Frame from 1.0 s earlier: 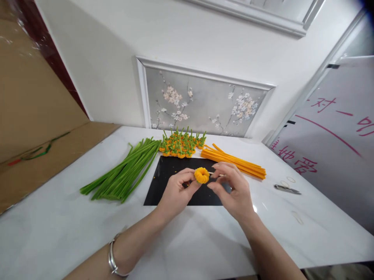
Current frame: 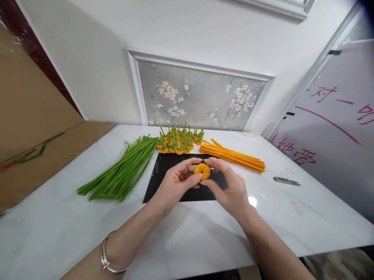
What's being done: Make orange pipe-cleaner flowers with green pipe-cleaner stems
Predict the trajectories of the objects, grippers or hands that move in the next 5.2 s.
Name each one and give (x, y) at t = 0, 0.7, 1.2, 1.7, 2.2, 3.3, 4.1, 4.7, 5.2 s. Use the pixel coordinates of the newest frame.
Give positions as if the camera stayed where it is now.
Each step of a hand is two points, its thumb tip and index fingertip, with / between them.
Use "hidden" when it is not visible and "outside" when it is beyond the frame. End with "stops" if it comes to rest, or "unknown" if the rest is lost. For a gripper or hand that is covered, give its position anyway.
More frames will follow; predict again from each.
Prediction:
left hand: (202, 176)/(202, 162) (205, 179)/(203, 163) (202, 179)/(204, 168) (203, 180)/(208, 168) (200, 179)/(207, 169) (207, 183)/(208, 168) (206, 182)/(207, 164) (209, 185)/(211, 171) (206, 184)/(210, 172)
right hand: (206, 178)/(209, 160) (212, 174)/(209, 172) (210, 173)/(208, 174) (208, 173)/(207, 177) (209, 171)/(210, 182) (208, 175)/(209, 185) (210, 175)/(208, 176) (213, 178)/(204, 180) (203, 177)/(204, 182)

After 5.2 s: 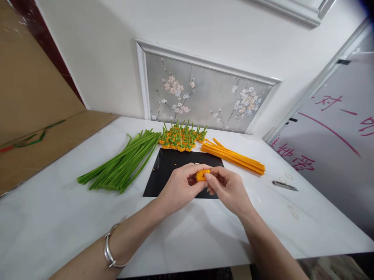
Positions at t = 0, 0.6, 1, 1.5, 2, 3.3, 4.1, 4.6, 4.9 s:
orange pipe-cleaner flower with green stem: (203, 176) (204, 172) (205, 171) (206, 171) (205, 172) (195, 158) (185, 127) stops
left hand: (208, 181)/(213, 170) (205, 169)/(212, 171) (205, 170)/(212, 167) (204, 167)/(212, 167) (209, 179)/(214, 173) (188, 164)/(190, 158) (192, 147)/(189, 144) (191, 151)/(192, 150) (191, 148)/(191, 151)
right hand: (206, 174)/(206, 179) (210, 173)/(208, 168) (209, 173)/(208, 170) (212, 169)/(208, 164) (210, 172)/(207, 167) (207, 165)/(205, 172) (201, 134)/(200, 138) (199, 134)/(198, 136) (205, 132)/(201, 129)

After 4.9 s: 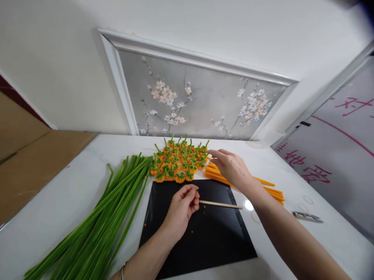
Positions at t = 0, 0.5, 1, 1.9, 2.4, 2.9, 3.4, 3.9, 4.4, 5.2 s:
bundle of orange pipe cleaners: (248, 183) (248, 183) (255, 185) (243, 197) outside outside (248, 209) (251, 212) (262, 217) (262, 217)
orange pipe cleaner: hidden hidden hidden hidden (260, 189) (271, 172) (271, 211) (268, 215) (214, 228) outside
orange pipe cleaner: hidden hidden hidden hidden (271, 197) (285, 175) (279, 213) (277, 221) (217, 232) outside
left hand: (199, 188)/(199, 189) (196, 189)/(201, 195) (205, 206)/(207, 208) (211, 214)/(210, 215) (212, 215)/(211, 217) (212, 216)/(212, 218) (212, 217)/(212, 220) (211, 216)/(211, 214) (212, 221)/(211, 219) (214, 244)/(213, 262)
right hand: (214, 159)/(208, 154) (222, 192)/(217, 194) (233, 178)/(230, 172) (232, 172)/(232, 172) (240, 169)/(236, 167) (262, 174)/(248, 167) (243, 194)/(241, 194) (239, 198)/(236, 193) (216, 236)/(213, 242) (217, 246)/(209, 217)

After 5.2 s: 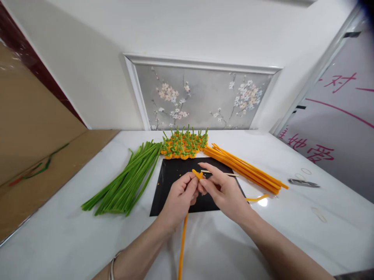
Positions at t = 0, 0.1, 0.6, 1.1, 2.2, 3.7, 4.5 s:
orange pipe cleaner: (184, 232) (184, 233) (182, 234) (179, 238) (173, 244) (164, 246) (171, 235)
orange pipe cleaner: (248, 200) (248, 199) (249, 198) (247, 201) (243, 192) (254, 198) (249, 191)
left hand: (200, 177)/(201, 189) (199, 177)/(200, 189) (198, 175)/(200, 189) (199, 177)/(201, 188) (201, 189)/(205, 198) (201, 192)/(204, 202) (205, 187)/(206, 197)
right hand: (204, 181)/(199, 166) (203, 183)/(197, 168) (205, 183)/(195, 174) (208, 181)/(195, 179) (201, 188)/(202, 186) (210, 187)/(212, 197) (213, 184)/(206, 189)

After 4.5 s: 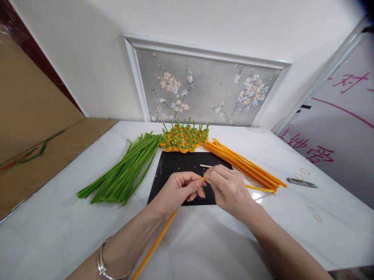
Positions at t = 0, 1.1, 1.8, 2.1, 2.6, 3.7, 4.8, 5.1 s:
orange pipe cleaner: (167, 226) (197, 184) (168, 224) (166, 229) (157, 236) (163, 230) (164, 228) (159, 234)
orange pipe cleaner: (248, 187) (247, 186) (250, 184) (249, 188) (248, 188) (252, 195) (258, 198) (258, 201)
left hand: (203, 181)/(203, 191) (197, 183)/(197, 194) (200, 174)/(204, 189) (205, 184)/(203, 192) (198, 187)/(201, 193) (204, 185)/(202, 196) (206, 182)/(204, 193) (199, 187)/(202, 194)
right hand: (212, 178)/(204, 183) (206, 180)/(204, 186) (210, 176)/(202, 180) (208, 180)/(202, 185) (206, 182)/(201, 184) (207, 181)/(204, 190) (208, 181)/(209, 192) (209, 183)/(211, 193)

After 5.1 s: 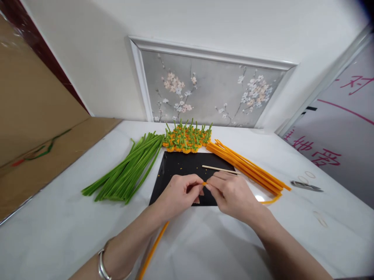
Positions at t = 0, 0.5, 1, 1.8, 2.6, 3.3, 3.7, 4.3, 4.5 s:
orange pipe cleaner: (162, 233) (163, 231) (151, 251) (208, 168) (212, 181) (247, 194) (266, 193) (268, 187) (263, 184)
orange pipe cleaner: (261, 203) (260, 202) (260, 204) (299, 208) (320, 227) (339, 237) (364, 244) (372, 239) (363, 237)
thin wooden stick: (222, 170) (222, 170) (222, 170) (222, 170) (222, 170) (222, 170) (219, 168) (221, 165) (215, 167)
left hand: (201, 187)/(205, 195) (202, 185)/(204, 194) (200, 184)/(204, 193) (171, 159)/(173, 157) (190, 170)/(187, 173) (203, 172)/(200, 175) (205, 166)/(209, 163) (210, 164)/(210, 167) (207, 165)/(206, 171)
right hand: (211, 184)/(213, 193) (211, 183)/(212, 191) (208, 182)/(204, 180) (239, 172)/(236, 176) (218, 169)/(214, 163) (211, 171)/(207, 174) (231, 156)/(225, 157) (230, 155)/(222, 154) (221, 162)/(213, 155)

